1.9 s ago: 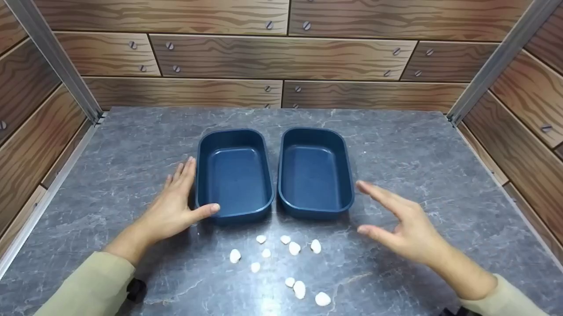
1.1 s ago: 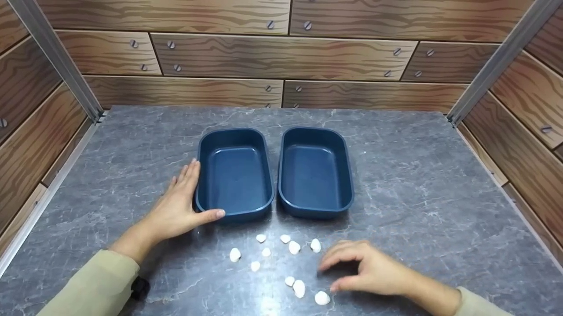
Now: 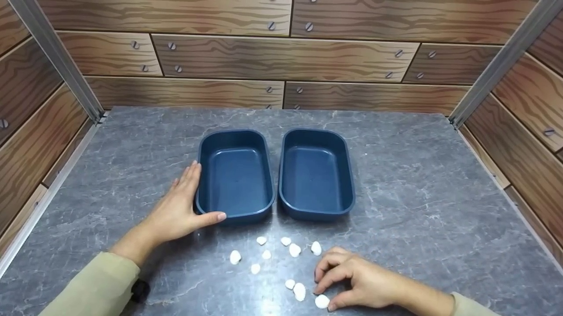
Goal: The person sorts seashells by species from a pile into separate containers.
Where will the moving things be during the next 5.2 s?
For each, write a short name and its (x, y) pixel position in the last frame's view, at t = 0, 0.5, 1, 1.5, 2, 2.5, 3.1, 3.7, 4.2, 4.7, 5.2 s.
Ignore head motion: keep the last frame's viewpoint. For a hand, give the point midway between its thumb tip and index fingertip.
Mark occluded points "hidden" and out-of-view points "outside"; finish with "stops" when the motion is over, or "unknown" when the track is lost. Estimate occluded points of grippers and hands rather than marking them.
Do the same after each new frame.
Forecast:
white seashell: (322, 302) (322, 301) (322, 300) (321, 296) (320, 287) (305, 221) (262, 163) (241, 157) (234, 167) (235, 168) (227, 205)
right hand: (329, 301) (329, 301) (329, 299) (327, 296) (328, 287) (314, 225) (271, 167) (251, 162) (243, 170) (243, 171) (245, 166)

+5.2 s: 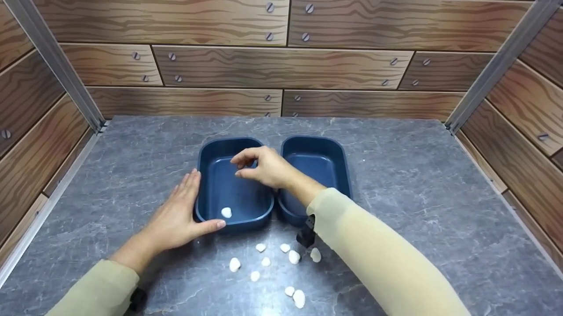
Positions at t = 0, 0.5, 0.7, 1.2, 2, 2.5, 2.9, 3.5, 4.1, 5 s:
right hand: (244, 173) (262, 166) (279, 171) (325, 196) (335, 251) (330, 258) (325, 258) stops

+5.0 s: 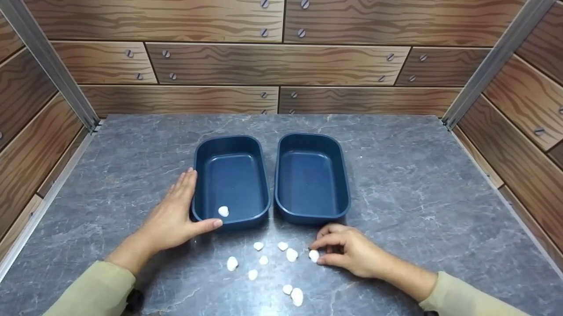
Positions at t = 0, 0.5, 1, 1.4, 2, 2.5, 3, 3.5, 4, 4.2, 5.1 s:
white seashell: (314, 255) (316, 259) (317, 259) (316, 259) (315, 257) (315, 256) (317, 254) (320, 233) (307, 187) (294, 171) (243, 157)
right hand: (320, 255) (322, 261) (324, 261) (323, 261) (320, 259) (321, 259) (323, 256) (328, 236) (315, 194) (302, 179) (251, 162)

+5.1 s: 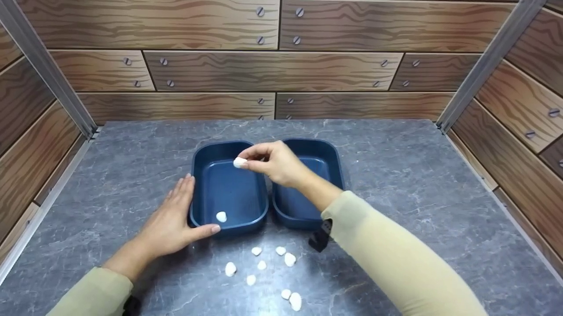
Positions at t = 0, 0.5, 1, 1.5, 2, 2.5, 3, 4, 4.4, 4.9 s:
white seashell: (240, 162) (232, 173) (231, 177) (230, 200) stops
right hand: (248, 167) (240, 177) (240, 178) (248, 172) (273, 187) (300, 226) (307, 283) (303, 301) stops

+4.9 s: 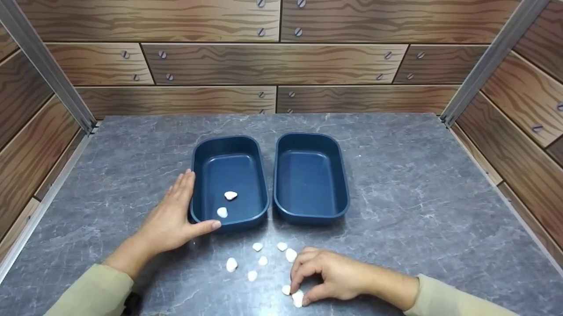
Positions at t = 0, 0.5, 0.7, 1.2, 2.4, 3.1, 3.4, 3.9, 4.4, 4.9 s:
white oval seashell: (298, 298) (299, 299) (299, 298) (299, 297) (298, 293) (299, 293) (299, 291) (299, 279) (292, 235) (265, 188)
right hand: (305, 298) (304, 299) (305, 299) (306, 298) (305, 294) (306, 294) (307, 293) (306, 280) (299, 240) (273, 193)

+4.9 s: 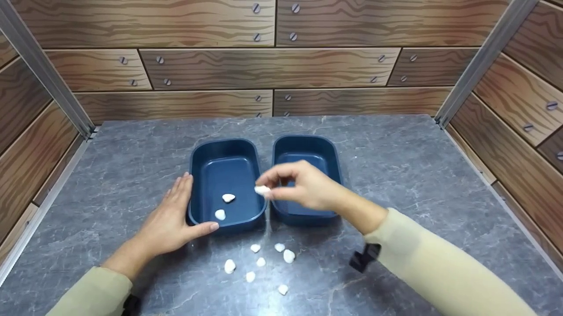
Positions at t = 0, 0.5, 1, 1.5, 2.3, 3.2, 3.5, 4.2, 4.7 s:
white oval seashell: (262, 190) (241, 169) (231, 170) (228, 221) stops
right hand: (270, 194) (247, 170) (237, 169) (237, 167) (267, 186) (303, 259) (301, 257) (297, 258) (296, 259)

